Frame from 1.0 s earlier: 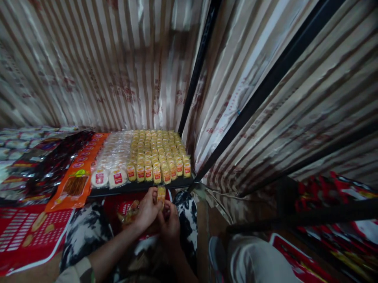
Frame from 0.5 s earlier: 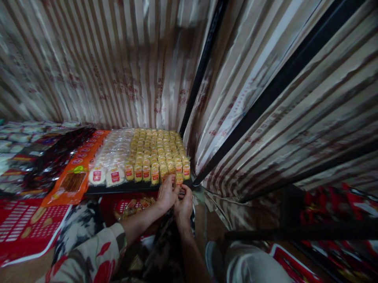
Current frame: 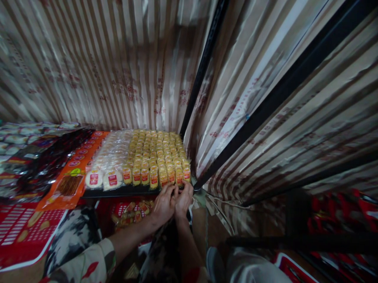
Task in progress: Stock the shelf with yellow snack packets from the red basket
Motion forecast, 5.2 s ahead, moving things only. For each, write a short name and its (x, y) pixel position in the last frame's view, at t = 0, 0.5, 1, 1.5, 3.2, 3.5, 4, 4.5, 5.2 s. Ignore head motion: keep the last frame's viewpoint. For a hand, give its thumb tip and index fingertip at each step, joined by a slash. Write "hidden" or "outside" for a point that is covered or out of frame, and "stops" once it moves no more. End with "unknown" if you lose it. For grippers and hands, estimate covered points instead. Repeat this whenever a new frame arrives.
yellow snack packet with red label: hidden hidden hidden hidden (135, 215) (136, 214) (131, 209) (131, 190) (127, 178)
left hand: (171, 198)/(177, 188) (162, 199)/(168, 186) (163, 201)/(168, 184) (153, 217)/(157, 216) (123, 233)/(133, 225) (123, 224)/(124, 218) (124, 208)/(126, 199) (122, 192)/(123, 183) (121, 192)/(126, 181)
right hand: (179, 186)/(182, 181) (180, 185)/(180, 180) (180, 186)/(181, 179) (166, 201)/(167, 195) (139, 212)/(139, 204) (140, 212)/(143, 200) (135, 214)/(142, 204) (130, 197)/(133, 194) (130, 188)/(129, 184)

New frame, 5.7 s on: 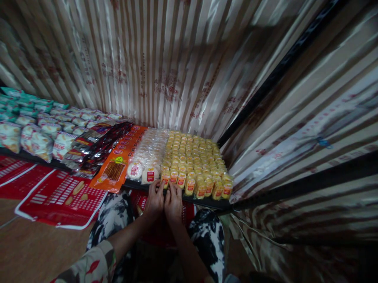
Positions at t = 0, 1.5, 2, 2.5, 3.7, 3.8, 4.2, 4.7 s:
yellow snack packet with red label: hidden hidden hidden (162, 211) (176, 188) (176, 188) (173, 183) (173, 182)

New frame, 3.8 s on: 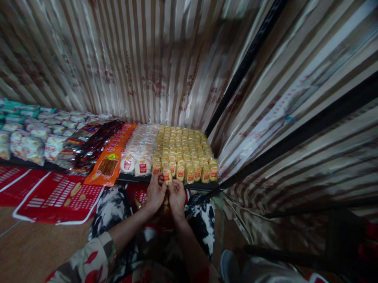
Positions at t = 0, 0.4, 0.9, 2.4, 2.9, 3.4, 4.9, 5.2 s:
yellow snack packet with red label: (167, 176) (164, 171) stops
yellow snack packet with red label: hidden hidden hidden hidden hidden (160, 193) (173, 171) (173, 171)
right hand: (171, 183)/(172, 182) (167, 179)/(168, 179) (168, 181)/(169, 175) (147, 208)/(148, 207) (159, 201)/(156, 195) (165, 203)/(165, 192) (174, 180)/(177, 172) (173, 179)/(177, 171)

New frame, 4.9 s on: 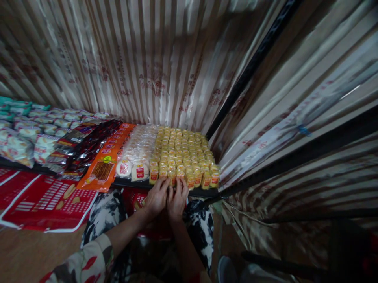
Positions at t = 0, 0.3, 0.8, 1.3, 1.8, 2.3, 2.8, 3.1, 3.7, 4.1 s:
left hand: (166, 191)/(170, 179) (169, 190)/(171, 179) (159, 189)/(165, 177) (156, 191)/(162, 179) (168, 197)/(174, 187) (167, 196)/(173, 185) (167, 196)/(173, 185) (167, 196)/(173, 186) (164, 197)/(170, 188) (152, 191)/(158, 181)
right hand: (173, 187)/(176, 178) (172, 186)/(176, 177) (171, 185)/(176, 178) (173, 185)/(173, 179) (182, 183)/(178, 174) (178, 166)/(176, 163) (183, 168)/(181, 162) (183, 183)/(180, 175) (175, 194)/(171, 184) (169, 193)/(164, 180)

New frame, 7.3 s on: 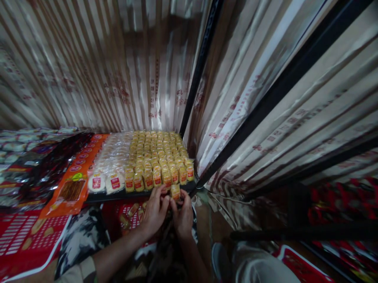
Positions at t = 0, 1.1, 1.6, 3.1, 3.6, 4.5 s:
yellow snack packet with red label: (175, 192) (175, 177) stops
left hand: (166, 198)/(167, 188) (164, 199)/(171, 186) (170, 202)/(177, 190) (169, 199)/(178, 186) (169, 199)/(179, 187) (189, 162)/(195, 160)
right hand: (174, 200)/(180, 191) (176, 185)/(177, 180) (179, 188)/(177, 181) (184, 180)/(188, 171) (184, 183)/(189, 173) (181, 182)/(189, 174)

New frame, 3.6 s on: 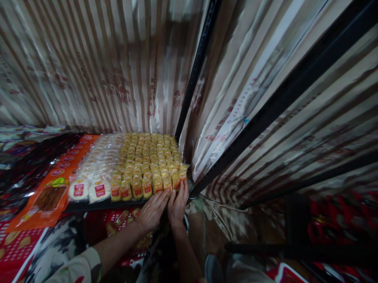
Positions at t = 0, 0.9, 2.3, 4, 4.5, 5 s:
yellow snack packet with red label: hidden hidden hidden hidden (133, 214) (170, 197)
left hand: (158, 209)/(170, 196) (183, 169)/(189, 166) (122, 245)/(134, 238) (130, 212)/(131, 213) (142, 225)/(136, 227) (169, 200)/(171, 192)
right hand: (176, 192)/(182, 181) (173, 190)/(181, 181) (169, 190)/(178, 180) (127, 213)/(131, 208) (142, 237)/(142, 221) (173, 213)/(177, 199)

